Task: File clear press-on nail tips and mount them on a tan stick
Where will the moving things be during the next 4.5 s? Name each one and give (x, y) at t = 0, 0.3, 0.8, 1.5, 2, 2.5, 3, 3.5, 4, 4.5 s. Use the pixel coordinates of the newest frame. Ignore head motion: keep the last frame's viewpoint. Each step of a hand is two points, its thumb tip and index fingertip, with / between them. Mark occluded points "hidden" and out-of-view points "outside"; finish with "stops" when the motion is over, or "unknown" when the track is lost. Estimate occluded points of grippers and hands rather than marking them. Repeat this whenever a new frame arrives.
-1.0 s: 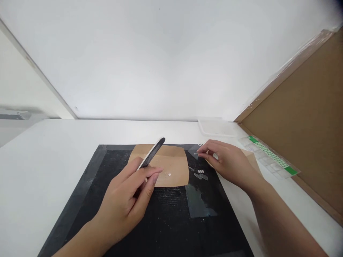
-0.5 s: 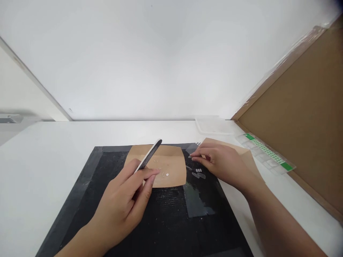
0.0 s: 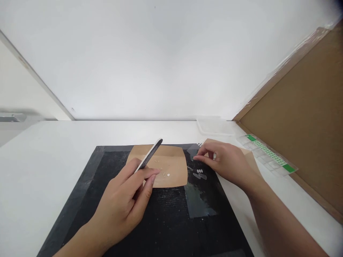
black nail file: (150, 155) (149, 156) (148, 154) (148, 155) (160, 172) (163, 177) (163, 177) (161, 174) stops
mostly empty brown paper tray: (158, 166) (158, 166) (158, 166) (158, 166) (156, 165) (156, 170) (157, 172) stops
brown paper tray of nail tips: (248, 158) (248, 158) (248, 158) (248, 158) (226, 159) (226, 160) (226, 160) (228, 160) stops
left hand: (149, 178)/(159, 171) (149, 180)/(159, 172) (149, 178)/(158, 170) (149, 178)/(158, 171) (156, 193)/(162, 184) (156, 193)/(156, 197) (159, 196)/(168, 187) (158, 195)/(165, 187) (158, 193)/(164, 189) (157, 192)/(162, 191)
right hand: (196, 156)/(202, 159) (198, 150)/(202, 156) (177, 171)/(179, 175) (179, 168)/(180, 168) (219, 134)/(218, 133) (218, 139)/(217, 135) (209, 154)/(209, 151) (212, 154)/(213, 156) (214, 152)/(216, 151) (215, 151)/(212, 147)

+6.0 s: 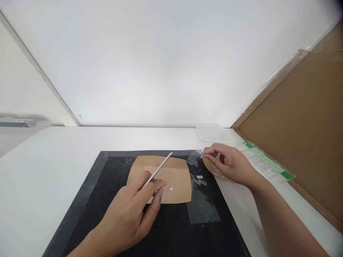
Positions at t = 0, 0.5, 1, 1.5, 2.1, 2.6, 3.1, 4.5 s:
black nail file: (156, 171) (152, 168) (156, 164) (157, 166) (159, 168) (163, 175) (151, 160) (146, 151)
clear press-on nail tip: (203, 153) (184, 166) (172, 186) (170, 187) (169, 188) (169, 189) (174, 179) (173, 174)
left hand: (157, 191)/(167, 185) (147, 179)/(147, 162) (160, 188)/(164, 180) (162, 190)/(167, 186) (161, 190)/(166, 192) (155, 193)/(162, 196) (150, 177)/(152, 179) (142, 170)/(146, 157)
right hand: (206, 155)/(205, 157) (187, 171)/(187, 171) (174, 186)/(180, 188) (173, 190)/(179, 189) (171, 188)/(177, 188) (171, 190)/(178, 190) (176, 180)/(183, 181) (177, 177)/(176, 175)

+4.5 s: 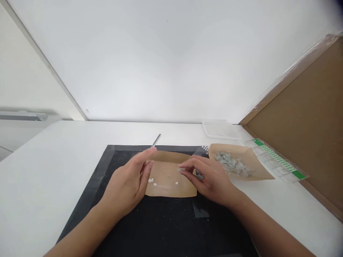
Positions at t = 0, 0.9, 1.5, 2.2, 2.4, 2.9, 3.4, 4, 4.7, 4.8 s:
black nail file: (153, 146) (159, 157) (167, 168) (168, 172) (165, 172) (164, 170) (163, 170) stops
clear press-on nail tip: (179, 169) (188, 163) (182, 166) (179, 165) (175, 166) (169, 169) (170, 166) (170, 163) (170, 160) (169, 167)
left hand: (148, 164)/(152, 152) (152, 166)/(160, 157) (163, 174)/(171, 174) (168, 176)/(171, 191) (166, 176)/(166, 196) (163, 174)/(159, 196) stops
right hand: (183, 173)/(183, 171) (190, 165)/(192, 169) (185, 168)/(184, 169) (183, 164)/(184, 172) (180, 164)/(183, 176) (176, 163)/(181, 176) stops

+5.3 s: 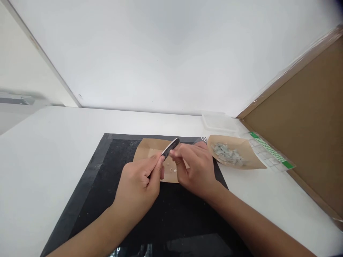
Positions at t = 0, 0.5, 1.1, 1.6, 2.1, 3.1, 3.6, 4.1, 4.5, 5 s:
clear press-on nail tip: (170, 153) (175, 146) (168, 156) (169, 154) (170, 156) (181, 146) (177, 148) (174, 150) (175, 152) (182, 147)
left hand: (162, 159)/(159, 179) (162, 161)/(160, 181) (163, 162)/(162, 180) (162, 161)/(160, 180) (164, 162)/(161, 182) (165, 159)/(164, 178) (166, 161)/(162, 184) (165, 161)/(160, 182) (165, 161)/(161, 182) (161, 158)/(165, 163)
right hand: (176, 149)/(180, 162) (178, 147)/(181, 159) (175, 150)/(179, 162) (176, 148)/(181, 161) (175, 152)/(179, 164) (184, 148)/(184, 152) (180, 149)/(186, 161) (178, 151)/(183, 163) (179, 149)/(185, 162) (185, 148)/(187, 155)

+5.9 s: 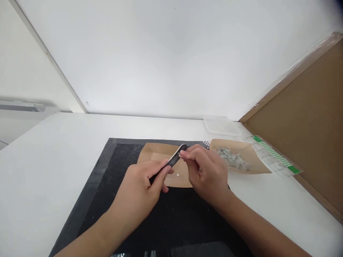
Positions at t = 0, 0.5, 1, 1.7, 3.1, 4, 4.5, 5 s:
black nail file: (171, 162) (166, 162) (166, 160) (166, 160) (167, 162) (166, 160) (167, 158) (166, 156)
clear press-on nail tip: (180, 153) (173, 157) (173, 156) (174, 156) (173, 158) (174, 155) (178, 157) (178, 156)
left hand: (169, 168)/(176, 171) (166, 167)/(170, 176) (166, 165)/(169, 176) (166, 166)/(168, 178) (167, 167)/(168, 177) (166, 167)/(167, 178) (165, 165)/(169, 164) (163, 163)/(167, 152)
right hand: (186, 152)/(185, 161) (180, 155)/(186, 170) (177, 155)/(182, 169) (179, 154)/(185, 167) (178, 155)/(183, 168) (179, 155)/(186, 168) (179, 157)/(182, 162) (179, 157)/(183, 158)

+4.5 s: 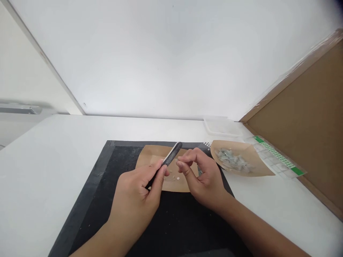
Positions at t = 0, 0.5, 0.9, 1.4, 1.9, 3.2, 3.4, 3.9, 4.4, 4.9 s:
left hand: (164, 169)/(169, 168) (163, 167)/(167, 155) (162, 164)/(166, 150) (164, 169)/(166, 147) (165, 170)/(170, 167) (164, 171)/(168, 174) (164, 171)/(167, 171) (160, 167)/(165, 154) (166, 168)/(175, 160) (172, 169)/(175, 165)
right hand: (179, 161)/(182, 166) (179, 161)/(183, 161) (176, 166)/(179, 169) (179, 166)/(179, 166) (180, 162)/(185, 175) (178, 159)/(181, 171) (176, 163)/(180, 175) (175, 164)/(179, 164) (176, 164)/(184, 166) (174, 167)/(182, 168)

